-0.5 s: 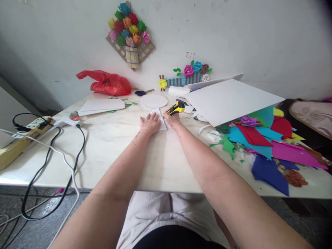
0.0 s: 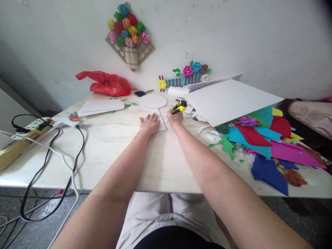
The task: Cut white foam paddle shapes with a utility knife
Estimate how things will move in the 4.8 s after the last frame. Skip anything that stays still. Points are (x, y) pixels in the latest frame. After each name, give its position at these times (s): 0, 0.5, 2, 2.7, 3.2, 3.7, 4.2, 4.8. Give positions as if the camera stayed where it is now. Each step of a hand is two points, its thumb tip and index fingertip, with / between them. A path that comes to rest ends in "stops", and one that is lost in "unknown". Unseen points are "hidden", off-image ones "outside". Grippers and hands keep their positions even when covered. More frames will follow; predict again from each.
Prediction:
white foam paddle cutout: (154, 106) (153, 106) (154, 106) (150, 107) (153, 104) (164, 106) (169, 108) (168, 109)
yellow and black utility knife: (178, 107) (178, 112) hidden hidden (180, 113) (189, 111) (187, 108) (188, 107)
left hand: (158, 120)/(159, 115) (147, 116)/(145, 110) (152, 117)/(149, 115) (149, 116)/(148, 114) (157, 113)/(153, 115) (157, 117)/(157, 118) stops

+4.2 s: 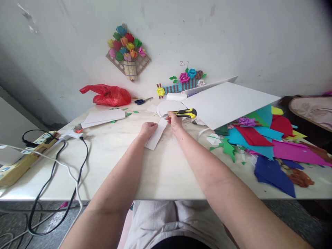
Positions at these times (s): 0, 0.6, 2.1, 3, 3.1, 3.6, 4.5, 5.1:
white foam paddle cutout: (168, 114) (167, 115) (159, 112) stops
yellow and black utility knife: (185, 113) (186, 113) hidden (177, 113) stops
left hand: (158, 127)/(159, 127) (158, 126)/(157, 127) (156, 124)/(153, 123) stops

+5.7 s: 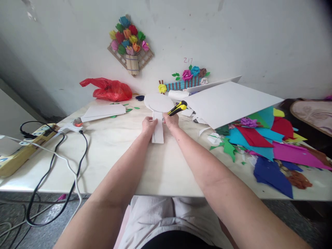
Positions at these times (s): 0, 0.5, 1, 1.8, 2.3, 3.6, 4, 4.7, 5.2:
left hand: (157, 120)/(154, 119) (158, 120)/(155, 119) (157, 120)/(155, 119) (157, 120)/(154, 118) (157, 120)/(155, 119) (159, 116)/(156, 119) (157, 118)/(153, 117) (161, 125)/(162, 120) (161, 123)/(162, 119)

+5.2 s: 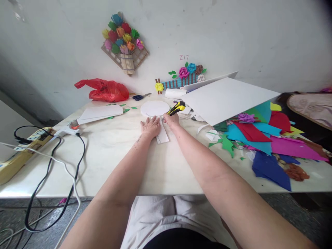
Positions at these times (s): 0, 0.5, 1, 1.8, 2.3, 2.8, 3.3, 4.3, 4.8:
white foam paddle cutout: (156, 113) (156, 113) (156, 113) (156, 114) (152, 112) (151, 110) (151, 110) (155, 113) (149, 104)
yellow and black utility knife: (176, 109) (175, 109) (173, 110) (175, 107) (175, 107) (174, 108) (173, 109) (171, 113) (182, 112)
right hand: (164, 115)/(165, 116) (164, 115)/(163, 117) (163, 116)/(163, 118) (165, 115)/(165, 117) (165, 114)/(165, 116) (163, 114)/(163, 117) (165, 114)/(164, 115) (161, 114)/(162, 113) (166, 109)/(166, 111)

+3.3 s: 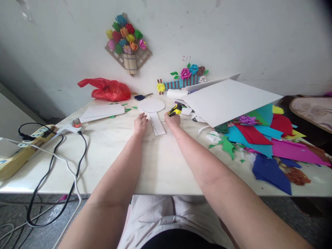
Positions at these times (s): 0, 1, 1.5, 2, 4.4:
white foam paddle cutout: (152, 110) (157, 113) (151, 104) (140, 103) (151, 130)
yellow and black utility knife: (175, 110) (172, 113) (184, 113) (190, 114) (174, 115)
left hand: (145, 118)/(145, 113) (156, 119)/(152, 120) (157, 115)/(153, 119) (153, 111)/(152, 115) (138, 119)/(133, 118)
right hand: (166, 114)/(165, 115) (162, 114)/(163, 113) (168, 109)/(167, 112) (175, 106)/(172, 109) (164, 110)/(166, 110)

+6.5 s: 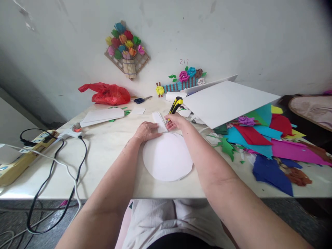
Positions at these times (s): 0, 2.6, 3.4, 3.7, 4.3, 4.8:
white foam paddle cutout: (167, 151) (167, 163) stops
left hand: (161, 134)/(159, 128) (160, 121)/(161, 116) stops
right hand: (165, 118)/(165, 120) (162, 110)/(161, 112) stops

